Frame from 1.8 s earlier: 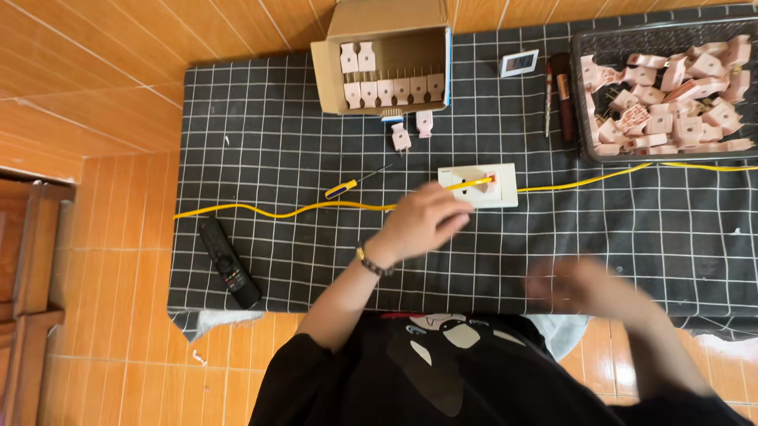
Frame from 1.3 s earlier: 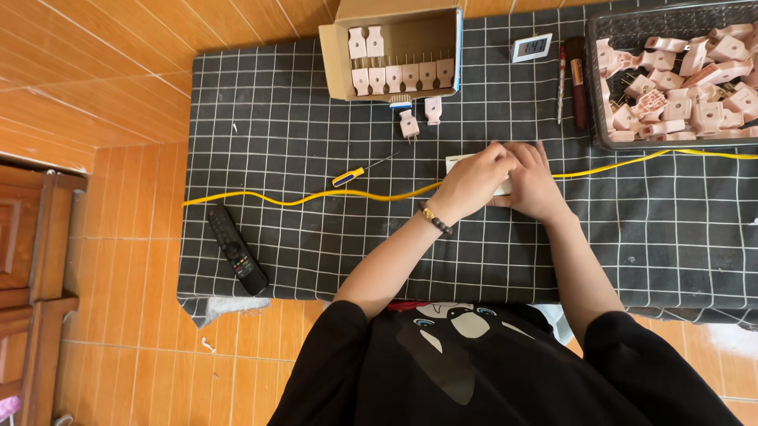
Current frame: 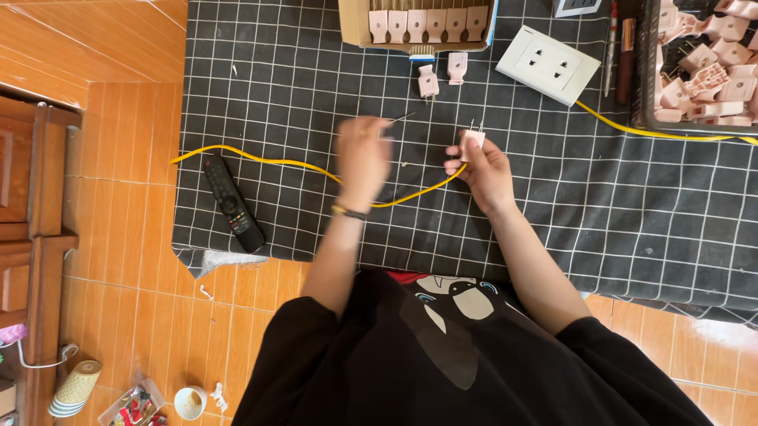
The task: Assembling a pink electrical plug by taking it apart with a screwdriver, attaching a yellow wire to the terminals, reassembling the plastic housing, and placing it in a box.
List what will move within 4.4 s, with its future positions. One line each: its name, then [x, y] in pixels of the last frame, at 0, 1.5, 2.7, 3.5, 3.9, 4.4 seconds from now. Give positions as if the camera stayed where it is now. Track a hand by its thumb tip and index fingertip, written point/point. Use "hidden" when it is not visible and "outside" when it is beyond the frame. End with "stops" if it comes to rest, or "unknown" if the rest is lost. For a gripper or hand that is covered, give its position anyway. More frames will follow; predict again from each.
yellow-handled screwdriver: [384, 124] hidden [439, 147] [440, 151] [435, 147] [434, 151]
left hand: [388, 139]/[390, 126] [441, 163]/[437, 162] [437, 150]/[443, 137] [434, 156]/[441, 146] [432, 143]/[437, 138] [434, 145]/[435, 134]
right hand: [470, 138]/[460, 130] [456, 151]/[455, 144] stops

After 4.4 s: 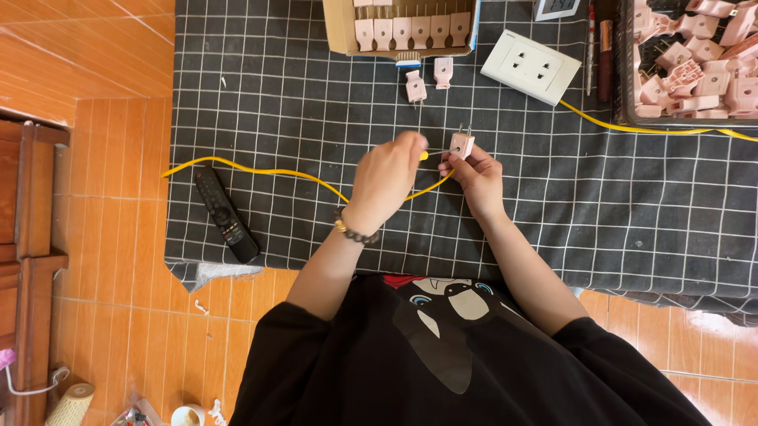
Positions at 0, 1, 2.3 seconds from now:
yellow-handled screwdriver: [423, 155] [423, 155] [394, 156]
left hand: [423, 149]/[423, 138] [421, 148]/[418, 144] [373, 263]/[367, 269]
right hand: [450, 155]/[448, 147] [451, 156]/[471, 121] [455, 158]/[469, 125]

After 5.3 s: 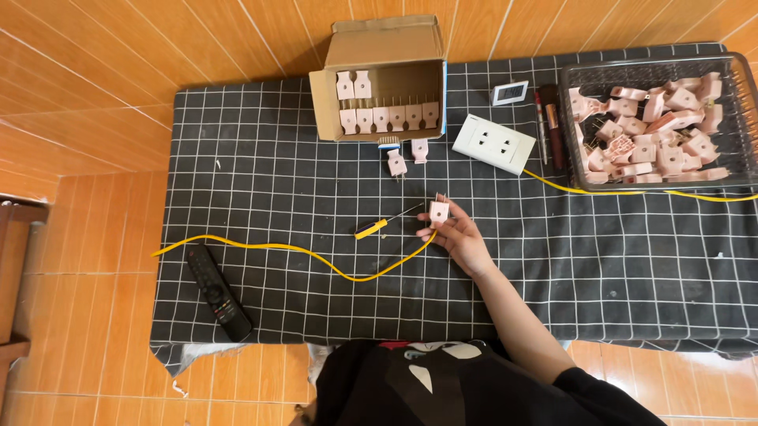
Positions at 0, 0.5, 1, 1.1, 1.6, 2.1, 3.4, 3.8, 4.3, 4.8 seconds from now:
yellow-handled screwdriver: [383, 224] [383, 224] [383, 224] [383, 224] [383, 224] [383, 224] [386, 216] [405, 215] stops
pink plug cover half: [438, 212] [441, 212] [442, 212] [442, 214] [384, 198] stops
pink plug base half: [439, 214] [441, 214] [443, 214] [442, 216] [442, 212] [471, 198] [463, 177] stops
right hand: [438, 223]/[437, 193] [439, 224]/[436, 197] [447, 215]/[433, 202] [450, 213]/[434, 201] [454, 214]/[437, 201] [473, 205]/[477, 187] [469, 202]/[462, 198] [468, 201]/[460, 200] [461, 203]/[456, 202] [455, 204]/[453, 204]

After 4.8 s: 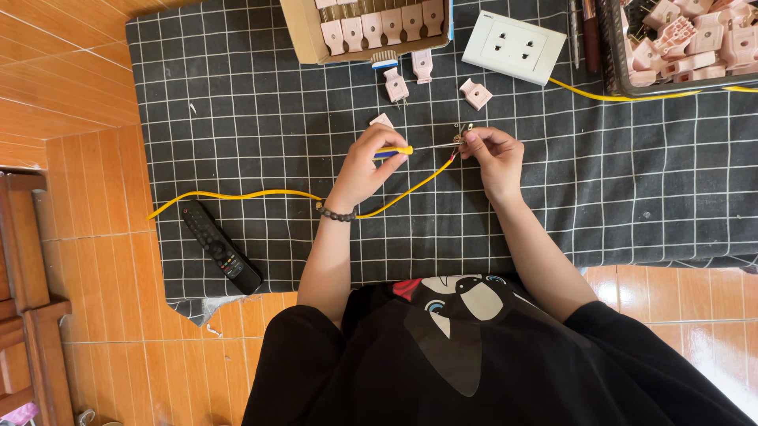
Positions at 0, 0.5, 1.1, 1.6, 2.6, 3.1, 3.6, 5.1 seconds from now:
yellow-handled screwdriver: [407, 150] [405, 148] [406, 151] [404, 151] [413, 169] [411, 169] [415, 176] [400, 151]
brass plug pin: [458, 131] [457, 131] [457, 133] [457, 131] [452, 124] [450, 119] [435, 130] [435, 130]
left hand: [406, 152]/[405, 142] [397, 146]/[402, 143] [401, 151]/[405, 139] [401, 153]/[406, 144] [421, 174]/[421, 165] [419, 171]/[419, 165] [424, 180]/[425, 175] [394, 153]/[399, 144]

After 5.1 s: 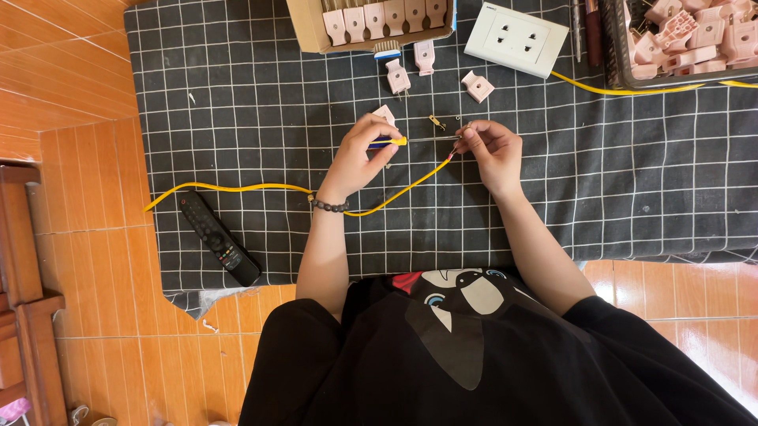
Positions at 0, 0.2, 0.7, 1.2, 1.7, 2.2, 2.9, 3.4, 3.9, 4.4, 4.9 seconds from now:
yellow-handled screwdriver: [403, 141] [403, 142] [403, 144] [403, 144] [404, 140] [404, 141] [368, 118] [351, 120] stops
brass plug pin: [463, 131] [462, 131] [463, 130] [464, 130] [463, 131] [465, 129] [465, 128] [467, 128] [458, 139] [448, 149] [448, 145]
left hand: [396, 144]/[401, 135] [395, 134]/[400, 140] [395, 134]/[400, 141] [400, 135]/[404, 135] [401, 142]/[405, 130] [399, 139]/[403, 137] [366, 118]/[365, 113] [391, 128]/[391, 126] [445, 167]/[444, 168] [442, 166]/[441, 169] [438, 164]/[439, 168]
right hand: [466, 126]/[463, 127] [464, 127]/[462, 128] [465, 125]/[463, 126] [465, 126]/[463, 127] [467, 125]/[464, 127] [467, 125]/[463, 126] [467, 125]/[464, 125] [470, 124]/[467, 125] [461, 132]/[457, 132] [449, 143]/[448, 145] [447, 146]/[445, 150]

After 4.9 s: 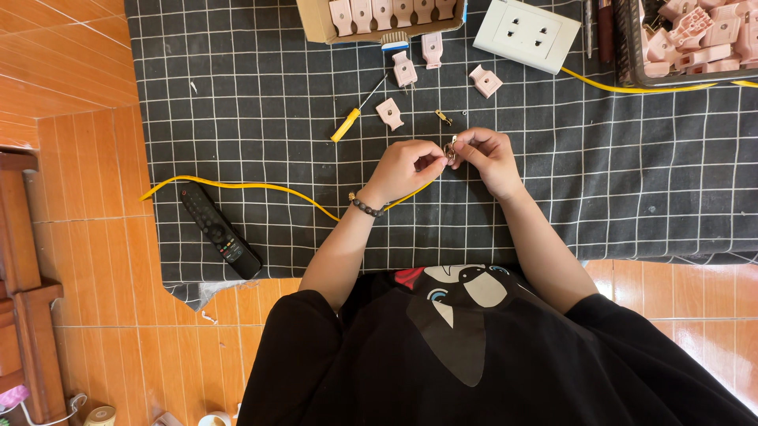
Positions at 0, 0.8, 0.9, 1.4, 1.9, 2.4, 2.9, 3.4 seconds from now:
brass plug pin: [454, 141] [467, 127] [471, 125] [460, 129] [444, 142] [434, 138] [373, 119] [380, 131]
left hand: [443, 160]/[443, 164] [443, 158]/[442, 162] [434, 147]/[434, 150] [425, 135]/[426, 125] [434, 145]/[443, 145] [423, 136]/[431, 133] [363, 110]/[370, 108] [366, 119]/[375, 124]
right hand: [453, 142]/[450, 146] [469, 125]/[463, 127] [471, 123]/[465, 125] [459, 130]/[458, 124] [443, 150]/[441, 134] [467, 129]/[467, 120] [391, 135]/[394, 106] [398, 122]/[399, 101]

